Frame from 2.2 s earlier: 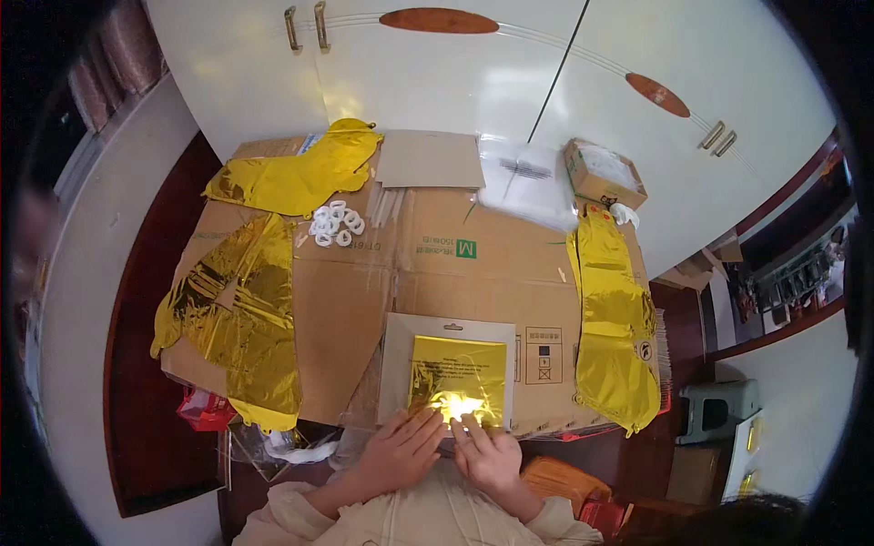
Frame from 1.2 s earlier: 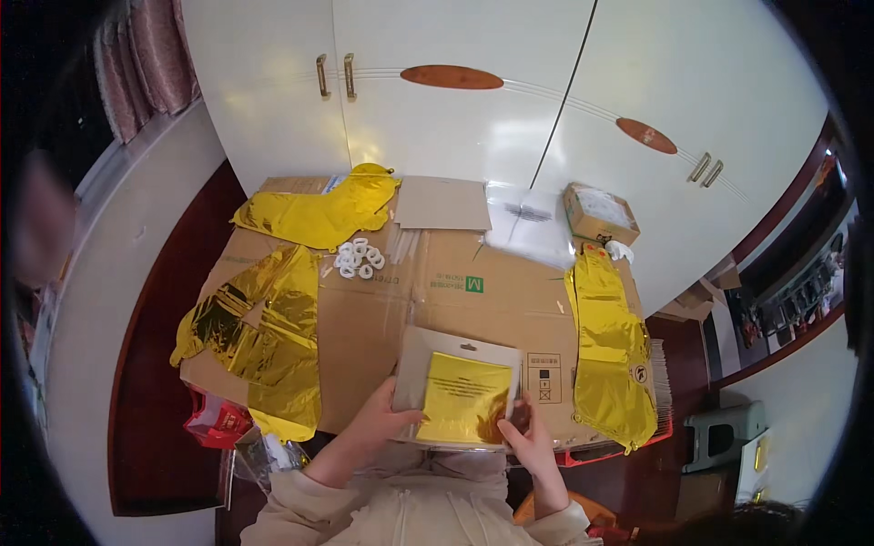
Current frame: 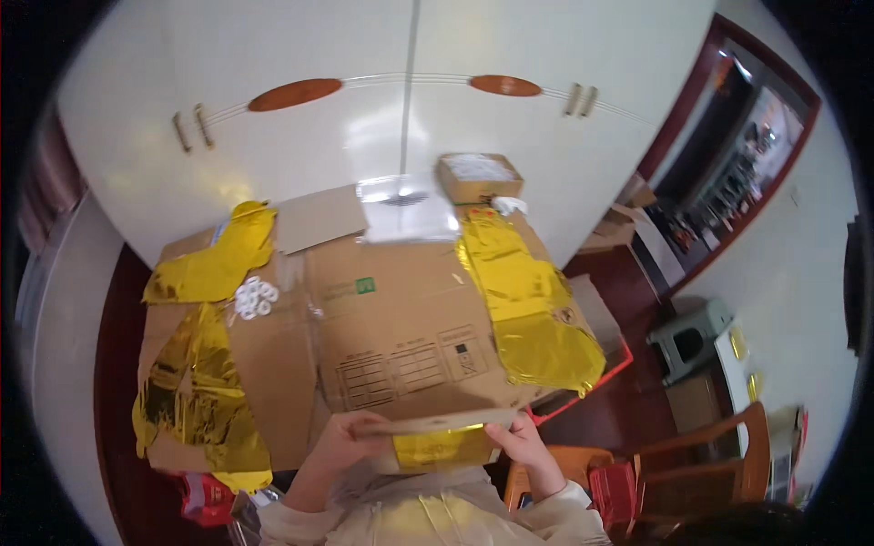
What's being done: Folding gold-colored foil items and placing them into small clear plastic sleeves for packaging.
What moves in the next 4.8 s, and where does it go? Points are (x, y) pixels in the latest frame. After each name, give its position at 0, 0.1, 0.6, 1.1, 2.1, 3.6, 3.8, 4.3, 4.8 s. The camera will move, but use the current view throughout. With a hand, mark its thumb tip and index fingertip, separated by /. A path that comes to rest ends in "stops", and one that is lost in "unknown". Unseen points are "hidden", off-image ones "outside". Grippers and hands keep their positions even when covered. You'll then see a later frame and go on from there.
clear sleeve packed with gold foil and card: (437, 440) (459, 454) (567, 416) (551, 408) hidden hidden hidden hidden hidden
left hand: (391, 441)/(397, 424) (409, 461)/(417, 446) (523, 432)/(537, 417) (547, 402)/(553, 394) (537, 401)/(536, 391) (441, 498)/(445, 472) (363, 503)/(373, 501) (219, 514)/(218, 504) (184, 525)/(177, 520)
right hand: (487, 427)/(479, 426) (508, 448)/(505, 443) (576, 433)/(572, 423) (551, 402)/(552, 401) (575, 390)/(577, 389) (461, 466)/(447, 480) (402, 490)/(382, 473) outside (341, 490)/(312, 491)

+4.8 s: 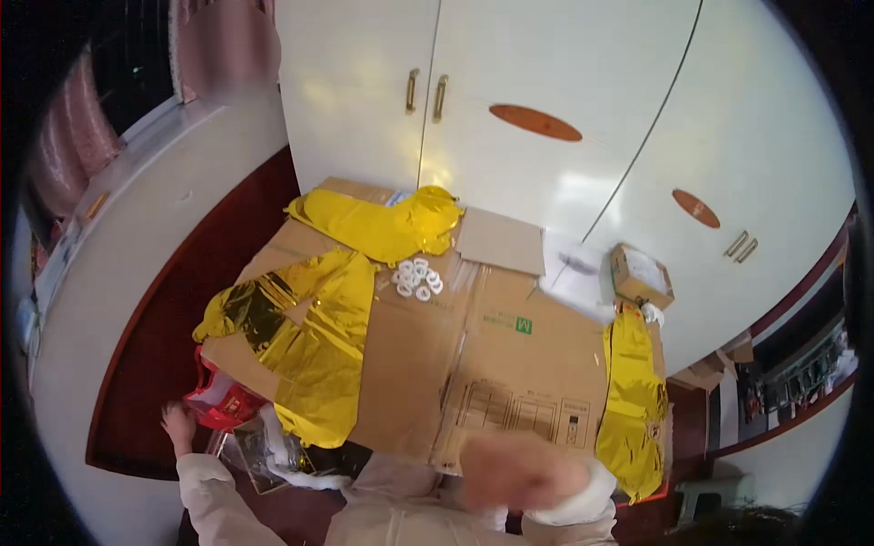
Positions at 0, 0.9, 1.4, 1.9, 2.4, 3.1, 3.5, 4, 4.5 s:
gold foil letter A balloon: (311, 328) (314, 325) (316, 321) (285, 286) (156, 180) (469, 377) (496, 372) (499, 351) (500, 359)
left hand: (191, 404)/(186, 395) (327, 381)/(322, 369) (350, 374)/(348, 357) (233, 278)/(237, 277) (112, 158)/(125, 147) (510, 434)/(509, 420) (465, 387)/(468, 347) (441, 422)/(438, 378) (518, 446)/(532, 409)
right hand: (486, 503)/(461, 494) (341, 358)/(337, 350) (380, 340)/(383, 323) (355, 336)/(358, 308) (353, 336)/(360, 307) (523, 397)/(520, 377) (556, 378)/(566, 358) (538, 374)/(547, 348) outside

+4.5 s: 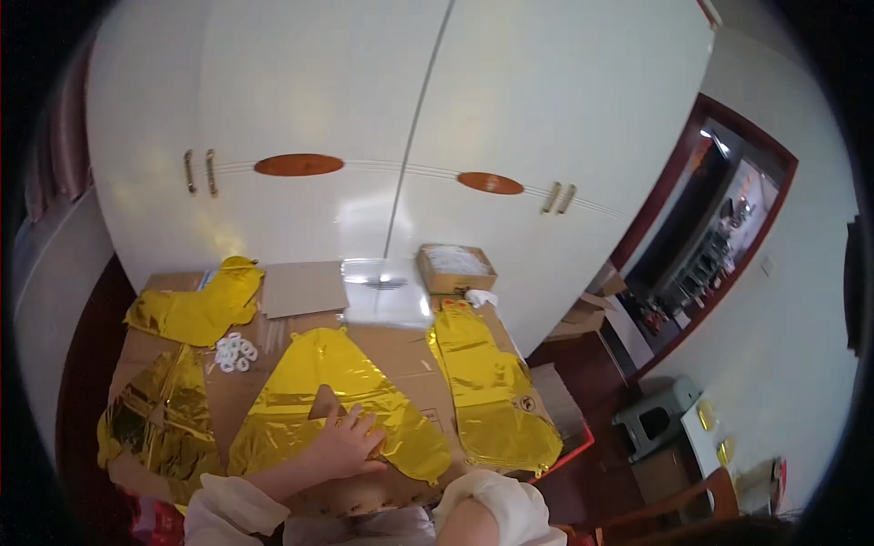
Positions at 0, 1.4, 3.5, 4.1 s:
gold foil letter A balloon: (332, 399) (279, 442) stops
gold foil balloon with warning mark: (489, 386) (489, 386) (584, 307) (505, 455)
left hand: (383, 470)/(379, 432) (481, 424)/(470, 425) (472, 385)/(473, 358) (442, 372)/(436, 395)
right hand: outside (488, 419)/(486, 421) (646, 299)/(640, 306) (476, 461)/(482, 457)

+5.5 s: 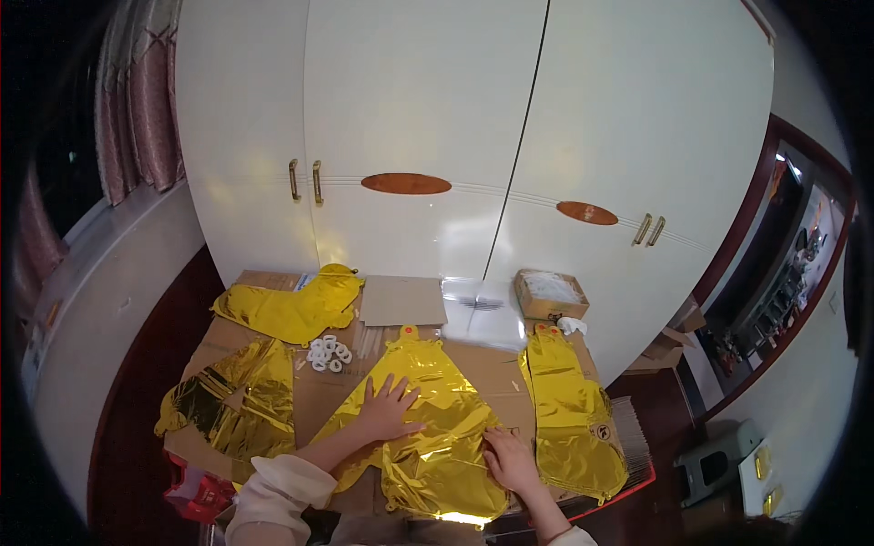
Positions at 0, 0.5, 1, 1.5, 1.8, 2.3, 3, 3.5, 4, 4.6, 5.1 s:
gold foil balloon with warning mark: (437, 434) (435, 434) (437, 425) (425, 357) stops
gold foil L-shaped balloon: (296, 310) (296, 310) (296, 310) (285, 301) (280, 306) (272, 304) stops
left hand: (422, 426)/(415, 387) (424, 429)/(419, 385) (360, 363)/(355, 348) (300, 332)/(299, 327) (303, 335)/(300, 331) (294, 322)/(294, 321) (295, 321)/(293, 323) (292, 314)/(290, 321) (293, 319)/(295, 320) stops
right hand: (487, 453)/(488, 435) (488, 453)/(488, 435) (453, 441)/(448, 424) (318, 340)/(315, 324) (312, 342)/(307, 331) (308, 318)/(311, 313) (314, 320)/(322, 311) (314, 326)/(318, 309) (319, 321)/(319, 316) (317, 325)/(320, 315) (316, 333)/(312, 307)

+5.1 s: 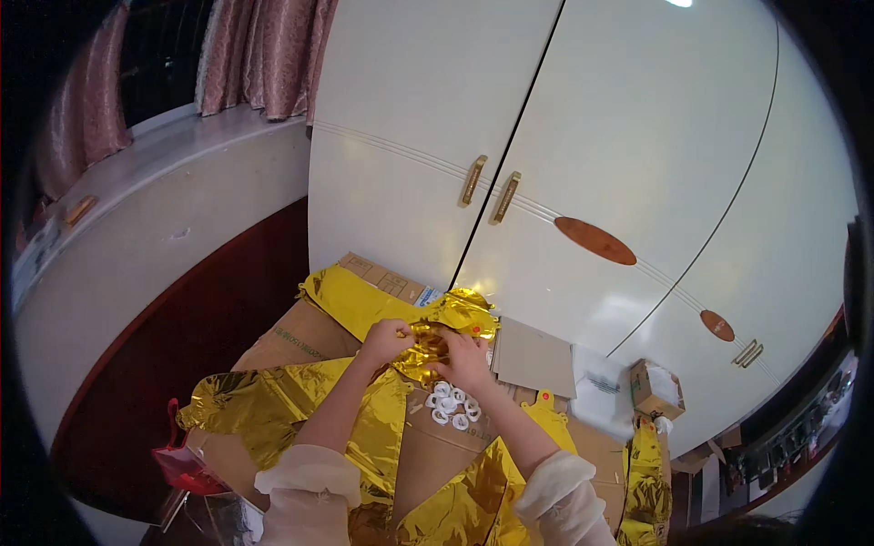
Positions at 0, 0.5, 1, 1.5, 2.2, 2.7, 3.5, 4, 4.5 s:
gold foil L-shaped balloon: (412, 321) (417, 320) (402, 317) (377, 337) (536, 377) (642, 463) (540, 512) stops
left hand: (413, 337)/(410, 333) (407, 311)/(402, 309) (372, 278)/(372, 277) (351, 276)/(350, 270) (525, 339)/(524, 274) (617, 416)/(620, 400) (492, 529)/(499, 525) (507, 525)/(512, 505) (508, 528)/(515, 490)
right hand: (432, 365)/(439, 335) (432, 355)/(446, 358) (426, 369)/(443, 332) (426, 357)/(447, 318) (633, 366)/(625, 366) (738, 447)/(741, 438) outside outside outside

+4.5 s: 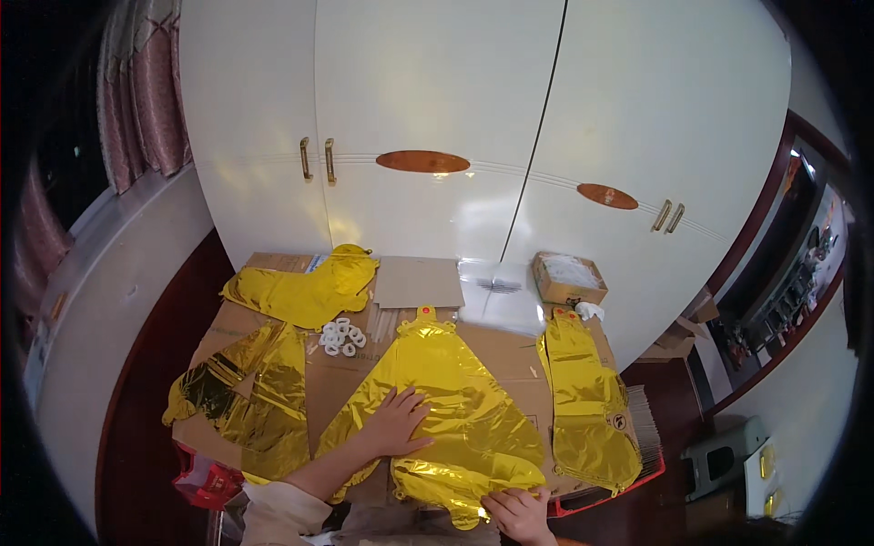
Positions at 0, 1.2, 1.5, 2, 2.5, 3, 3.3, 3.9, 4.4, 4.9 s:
right hand: (494, 507)/(486, 499) (488, 484)/(491, 466) (483, 400)/(494, 376) (476, 388)/(483, 369) (490, 410)/(485, 397) (465, 414)/(461, 385) (462, 420)/(459, 371) (459, 421)/(458, 366) (487, 439)/(504, 403) (526, 502)/(519, 512)

